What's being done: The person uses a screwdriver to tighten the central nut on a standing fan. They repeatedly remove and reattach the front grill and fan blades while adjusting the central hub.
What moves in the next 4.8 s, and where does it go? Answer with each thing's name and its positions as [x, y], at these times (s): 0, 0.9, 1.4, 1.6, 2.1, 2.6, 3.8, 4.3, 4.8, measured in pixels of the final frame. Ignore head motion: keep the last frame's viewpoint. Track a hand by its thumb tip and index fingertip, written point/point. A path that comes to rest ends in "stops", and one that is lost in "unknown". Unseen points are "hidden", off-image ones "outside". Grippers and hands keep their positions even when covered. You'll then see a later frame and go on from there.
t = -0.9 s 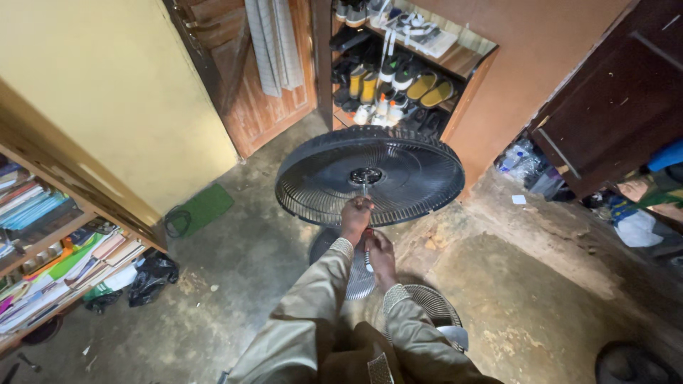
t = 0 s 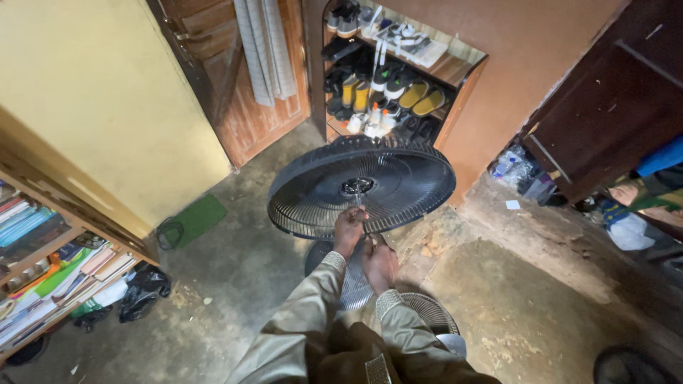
left hand: [364, 209]/[366, 216] [366, 221]/[369, 234] [366, 221]/[365, 232] [365, 224]/[366, 236] [364, 224]/[366, 237] [363, 224]/[363, 235] [361, 223]/[363, 236] [366, 225]/[367, 235] [364, 224]/[369, 237]
right hand: [367, 240]/[370, 234] [376, 245]/[362, 253] [370, 250]/[367, 251] [367, 249]/[369, 251] [375, 248]/[366, 252] [362, 253]/[371, 252] [375, 251]/[366, 252] [368, 254]/[371, 256] [378, 252]/[361, 258]

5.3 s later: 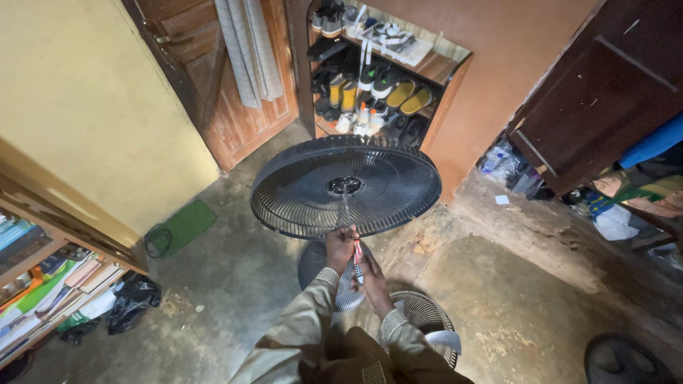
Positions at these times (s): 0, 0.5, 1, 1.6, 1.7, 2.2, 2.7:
left hand: [354, 229]/[357, 237] [352, 225]/[355, 232] [354, 211]/[356, 216] [353, 209]/[352, 213] stops
right hand: [356, 259]/[356, 261] [368, 253]/[358, 255] [365, 254]/[359, 253] [367, 245]/[358, 249] [362, 246]/[358, 252] [368, 251]/[358, 253] [358, 243]/[355, 256]

